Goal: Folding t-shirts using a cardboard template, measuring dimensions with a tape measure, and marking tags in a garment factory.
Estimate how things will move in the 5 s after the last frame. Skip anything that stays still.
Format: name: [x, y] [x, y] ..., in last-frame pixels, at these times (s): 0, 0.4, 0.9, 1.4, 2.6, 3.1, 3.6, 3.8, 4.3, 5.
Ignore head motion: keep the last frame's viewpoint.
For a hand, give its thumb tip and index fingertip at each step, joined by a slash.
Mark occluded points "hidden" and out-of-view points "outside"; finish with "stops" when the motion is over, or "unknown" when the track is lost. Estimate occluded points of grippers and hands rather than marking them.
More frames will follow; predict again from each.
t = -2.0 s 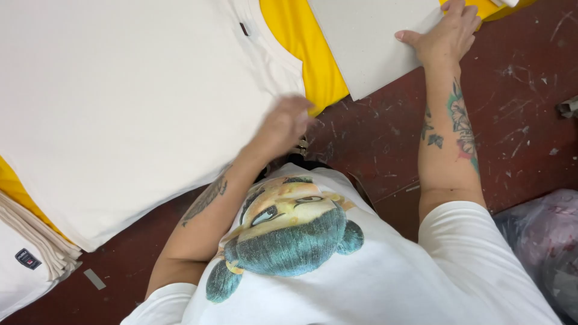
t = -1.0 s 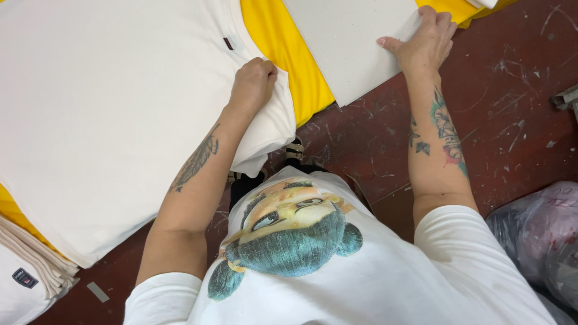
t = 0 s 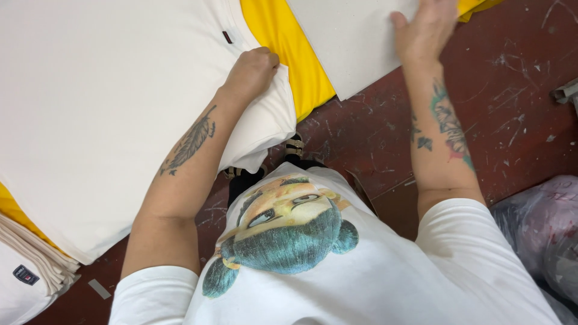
cream t-shirt: [122, 104] [123, 104] [118, 108] [121, 111] [118, 116] [125, 107] [93, 115] [93, 100] [95, 80] [85, 70]
pink thread snips: hidden hidden hidden hidden hidden outside outside [22, 86] [245, 65] [259, 81]
left hand: [274, 66]/[272, 72] [271, 63]/[269, 68] [270, 104]/[259, 106] [291, 146]/[292, 151] [268, 155]/[274, 143] [13, 172]/[9, 163] outside [41, 95]/[27, 81] [252, 71]/[251, 59] [270, 92]/[267, 78]
right hand: [387, 11]/outside [281, 70]/[279, 71] [276, 66]/[279, 73] [293, 51]/[296, 60] [271, 71]/[273, 68] [296, 37]/[298, 40] [278, 77]/[288, 63] [269, 75]/[277, 67] [265, 73]/[273, 44] [280, 60]/[279, 46]

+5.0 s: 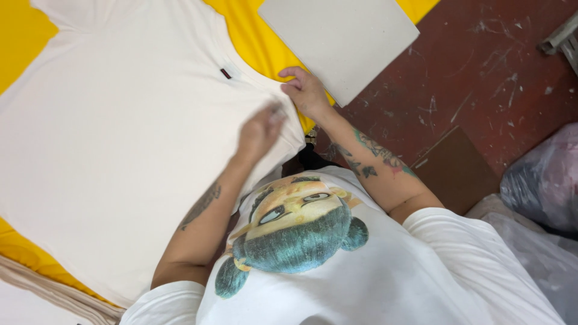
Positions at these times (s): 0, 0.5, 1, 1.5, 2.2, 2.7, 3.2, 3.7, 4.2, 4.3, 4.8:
cream t-shirt: [131, 144] [120, 139] [120, 139] [120, 139] [120, 139] [120, 139] [120, 139] [95, 165] [97, 150] stops
grey cardboard sheet: [339, 32] [339, 32] [336, 13] [335, 13] [335, 17] [347, 10] [218, 100] [214, 98] [219, 95] stops
pink thread snips: [274, 112] outside hidden hidden hidden hidden hidden hidden hidden hidden hidden
left hand: [284, 118]/[278, 106] outside [315, 64]/[305, 62] [313, 62]/[300, 61] [309, 63]/[300, 52] [283, 33]/[282, 27] [169, 88]/[170, 80] [166, 79]/[166, 74] [163, 75]/[165, 71] stops
right hand: [285, 86]/[281, 74] [369, 34]/[400, 6] [377, 19]/outside [378, 14]/outside [379, 15]/[399, 3] outside [284, 138]/[285, 112] [286, 124]/[291, 125] [346, 98]/[351, 88] [305, 119]/[301, 113] [217, 129]/[211, 102]

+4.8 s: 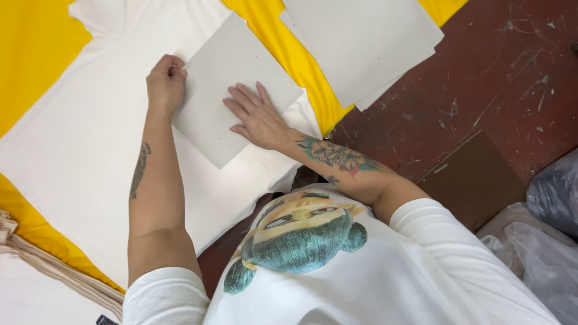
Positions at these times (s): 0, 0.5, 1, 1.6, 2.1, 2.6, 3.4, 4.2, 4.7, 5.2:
cream t-shirt: [113, 149] [113, 149] [96, 139] [145, 164] [150, 206] [173, 174] [134, 190] [164, 169] [186, 148] [186, 182]
grey cardboard sheet: [235, 90] [238, 88] [222, 88] [222, 88] [222, 88] [222, 88] hidden hidden hidden hidden
left hand: [181, 74]/[182, 70] [185, 73]/[187, 69] [126, 23]/[80, 2] [225, 143]/[233, 138] [157, 136]/[169, 129] [32, 192]/[29, 191] unknown
right hand: [230, 127]/[225, 101] [226, 116]/[218, 87] [222, 117]/[217, 84] [232, 71]/[229, 49] [215, 89]/[228, 89] [248, 77]/[230, 69] [243, 73]/[253, 76] [242, 73]/[244, 60] [249, 61]/[247, 55] [240, 86]/[238, 79]

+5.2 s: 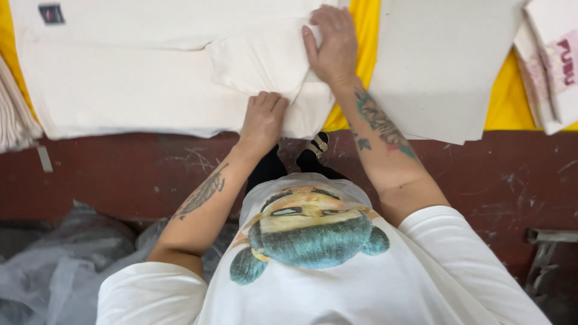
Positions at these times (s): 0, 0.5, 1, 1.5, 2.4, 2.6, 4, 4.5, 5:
cream t-shirt: [185, 63] [183, 80] [169, 49] [161, 31] [144, 15] [144, 9] [174, 18] [162, 16] [155, 12]
left hand: [285, 104]/[284, 107] [250, 138]/[245, 123] [234, 66]/[257, 66] [182, 82]/[165, 42] outside outside [71, 22]/[73, 6] [31, 43]/[4, 41] [1, 20]/outside
right hand: [307, 29]/[311, 21] [294, 56]/[311, 48] [308, 43]/[307, 46] [297, 21]/[306, 22] [298, 21]/[304, 17] [300, 14]/[304, 11] [311, 4]/[318, 7] [314, 1]/[320, 4] outside/[323, 5]

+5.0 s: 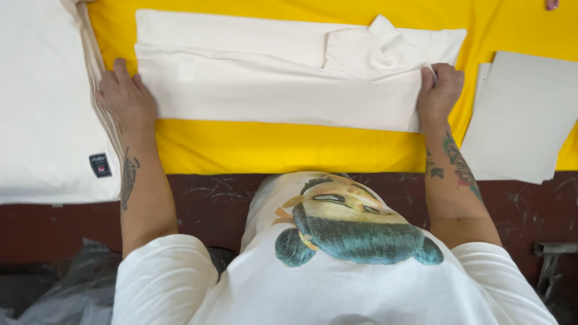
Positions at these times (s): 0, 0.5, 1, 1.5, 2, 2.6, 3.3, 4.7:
cream t-shirt: [289, 72] [298, 74] [307, 69] [314, 73] [312, 72] [308, 72] [295, 70] [299, 73]
left hand: [134, 75]/[125, 59] [283, 66]/[286, 65] [323, 84]/[320, 87] [385, 23]/[387, 11] [371, 63]/[372, 63] [409, 63]/[411, 57] [262, 55]/[272, 48] [310, 72]/[311, 71]

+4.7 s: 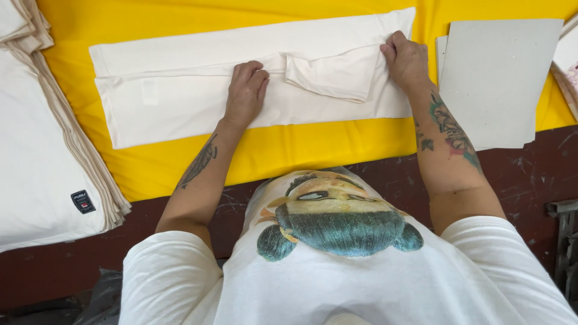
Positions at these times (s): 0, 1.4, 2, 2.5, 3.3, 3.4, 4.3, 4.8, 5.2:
cream t-shirt: [257, 79] [241, 72] [258, 76] [293, 70] [289, 75] [281, 71] [268, 81] [288, 74] [294, 76]
left hand: [265, 77]/[266, 76] [107, 77]/[104, 60] [122, 76]/[126, 67] [304, 39]/[314, 29] [394, 53]/[392, 43] [373, 73]/[375, 65] [348, 78]/[364, 63] [354, 74]/[370, 63] [390, 94]/[407, 90]
right hand: [383, 44]/[391, 50] [279, 39]/[281, 36] [380, 72]/[395, 49] [391, 72]/[399, 50] [389, 54]/[395, 52] [386, 51]/[394, 53] [347, 88]/[359, 64] [412, 115]/[420, 109] [404, 113]/[412, 116]

